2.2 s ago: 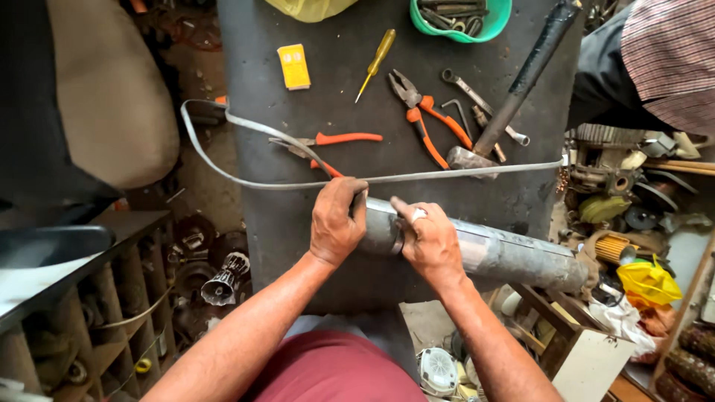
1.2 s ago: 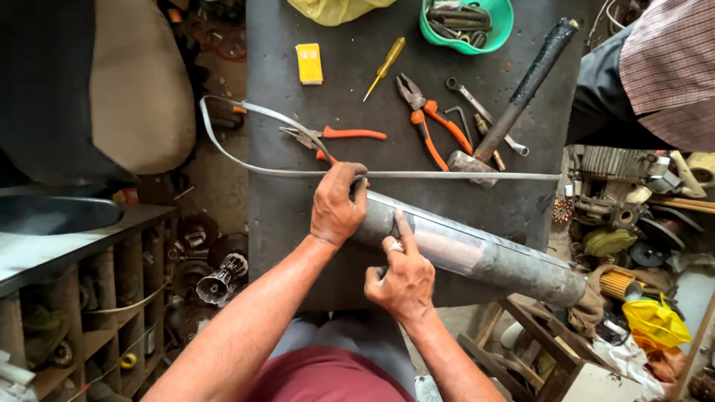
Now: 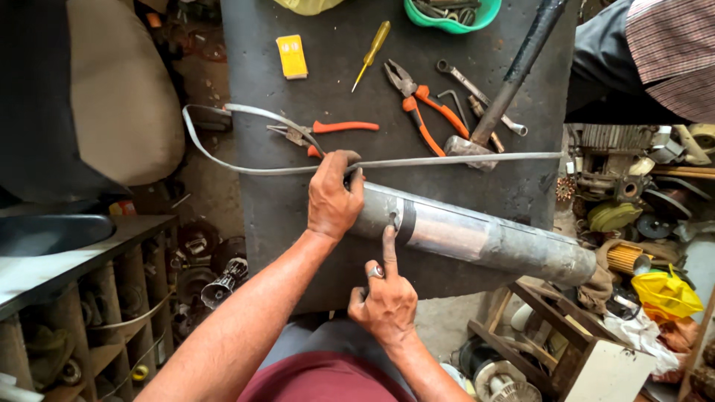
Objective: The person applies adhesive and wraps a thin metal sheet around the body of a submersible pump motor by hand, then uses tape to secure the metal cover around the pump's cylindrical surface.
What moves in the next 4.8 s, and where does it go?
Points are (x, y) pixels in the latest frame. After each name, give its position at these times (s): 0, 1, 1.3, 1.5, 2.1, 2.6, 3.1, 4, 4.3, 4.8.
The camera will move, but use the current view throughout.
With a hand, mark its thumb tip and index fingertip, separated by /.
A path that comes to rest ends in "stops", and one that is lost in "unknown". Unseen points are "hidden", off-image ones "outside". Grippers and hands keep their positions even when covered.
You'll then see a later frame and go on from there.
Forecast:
left hand: (355, 171)/(354, 160) (357, 158)/(352, 147) (356, 167)/(353, 156) (353, 169)/(351, 158) (352, 171)/(353, 160) (353, 165)/(352, 153) (351, 168)/(350, 157) (350, 170)/(347, 158) (349, 169)/(347, 158) (349, 160)/(348, 144)
right hand: (366, 290)/(372, 272) (402, 219)/(408, 205) (403, 208)/(404, 200) (397, 209)/(403, 202) (396, 197)/(405, 192) (397, 180)/(410, 180) (396, 202)/(397, 193) (394, 211)/(400, 199) (392, 210)/(397, 205) (390, 222)/(398, 219)

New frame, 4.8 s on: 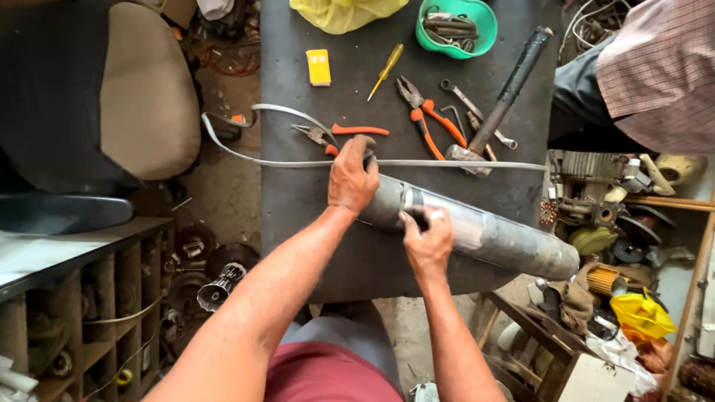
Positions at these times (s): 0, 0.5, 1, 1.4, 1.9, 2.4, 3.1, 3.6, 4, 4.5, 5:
grey cylindrical submersible pump motor: (466, 228) (471, 226) (477, 228) (479, 231) (465, 230) (496, 239) (496, 239) (496, 239) (496, 239) (496, 239) (471, 222)
left hand: (370, 156)/(371, 141) (373, 153)/(372, 138) (373, 152)/(372, 139) (374, 151)/(373, 139) (370, 149)/(368, 138) (395, 236)/(394, 219) (457, 277)/(458, 269) (444, 252)/(438, 243) (501, 298)/(494, 280) (408, 283)/(401, 273) (376, 155)/(379, 148)
right hand: (405, 213)/(412, 211) (403, 235)/(407, 205) (389, 250)/(398, 218) (405, 235)/(410, 201) (418, 238)/(439, 220) (585, 268)/(577, 271) (504, 232)/(500, 216) (538, 256)/(537, 247) (535, 310)/(533, 309) (453, 300)/(456, 293) (394, 234)/(399, 227)

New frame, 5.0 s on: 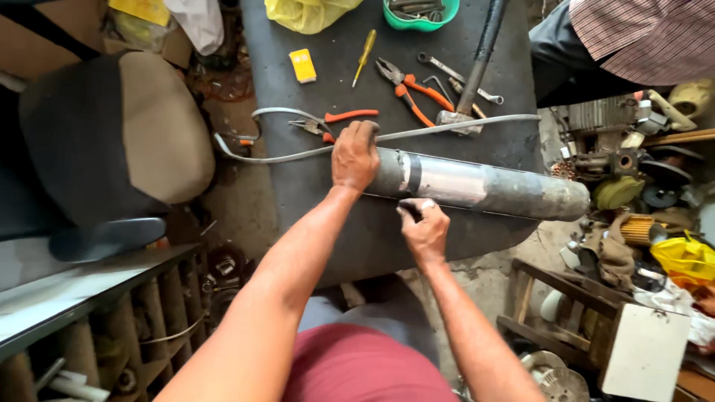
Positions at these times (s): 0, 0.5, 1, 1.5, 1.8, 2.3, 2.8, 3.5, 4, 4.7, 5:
left hand: (374, 137)/(375, 130) (372, 141)/(375, 132) (371, 141)/(373, 131) (373, 142)/(376, 131) (373, 143)/(374, 130) (374, 143)/(374, 129) (371, 144)/(372, 131) (388, 244)/(387, 235) (374, 135)/(367, 132) stops
right hand: (401, 207)/(405, 200) (390, 204)/(398, 201) (392, 197)/(417, 188) (395, 200)/(423, 190) (395, 197)/(427, 188) (391, 192)/(432, 178) (429, 175)/(447, 160) (402, 243)/(394, 234) (401, 196)/(407, 190) (396, 189)/(435, 175) (398, 190)/(436, 170)

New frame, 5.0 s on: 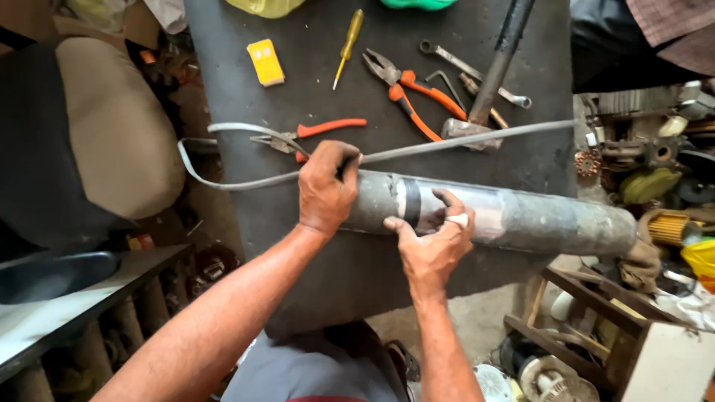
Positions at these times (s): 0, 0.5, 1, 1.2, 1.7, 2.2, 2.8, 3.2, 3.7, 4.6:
grey cylindrical submersible pump motor: (489, 217) (498, 220) (490, 231) (487, 229) (485, 221) (489, 212) (486, 206) (484, 213) (482, 220) (481, 222)
right hand: (389, 221)/(436, 195) (386, 216)/(449, 175) (398, 222)/(429, 196) (392, 220)/(406, 212) (390, 215)/(397, 209) (387, 212)/(422, 195) (387, 209)/(438, 179) (389, 201)/(442, 177) (429, 200)/(433, 187) (410, 206)/(396, 187)

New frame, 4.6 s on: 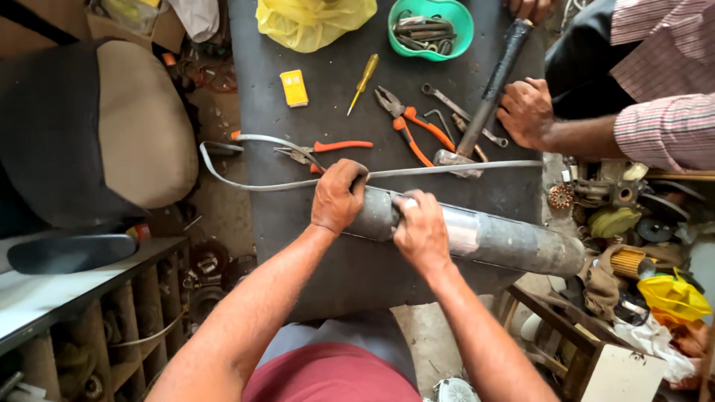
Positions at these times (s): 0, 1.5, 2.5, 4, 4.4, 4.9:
grey cylindrical submersible pump motor: (465, 233) (462, 230) (455, 205) (471, 224) (476, 225) (478, 229)
right hand: (407, 216)/(396, 199) (396, 211)/(410, 209) (397, 207)/(409, 203) (406, 226)/(391, 201) (406, 232)/(387, 206) (417, 236)/(407, 204)

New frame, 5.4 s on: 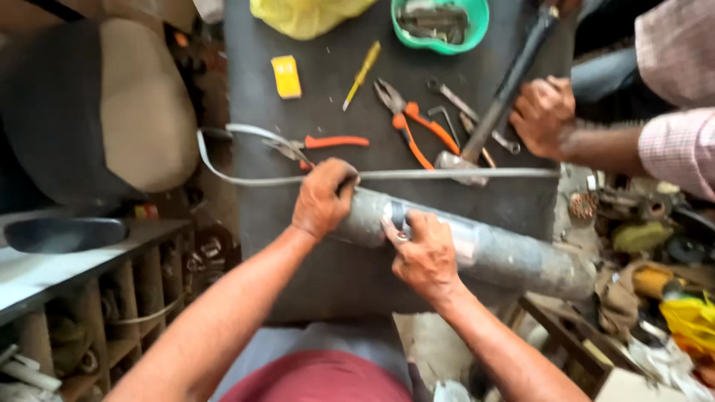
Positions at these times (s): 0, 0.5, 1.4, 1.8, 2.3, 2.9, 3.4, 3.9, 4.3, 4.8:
grey cylindrical submersible pump motor: (467, 246) (463, 254) (463, 262) (441, 224) (453, 238) (481, 242) (496, 264) (450, 246) stops
left hand: (353, 179)/(352, 177) (352, 185)/(351, 182) (376, 188)/(374, 182) (346, 167)/(337, 163) (356, 164)/(349, 164) (359, 165)/(353, 160) (358, 178)/(354, 174) (336, 177)/(332, 173) (343, 180)/(339, 174) (345, 181)/(342, 177)
right hand: (402, 246)/(383, 220) (407, 244)/(388, 215) (498, 348)/(495, 352) (621, 337)/(636, 346) (570, 221)/(540, 196) (553, 219)/(513, 212) (410, 275)/(411, 234) (379, 234)/(379, 202) (377, 242)/(384, 202) (375, 248)/(378, 206)

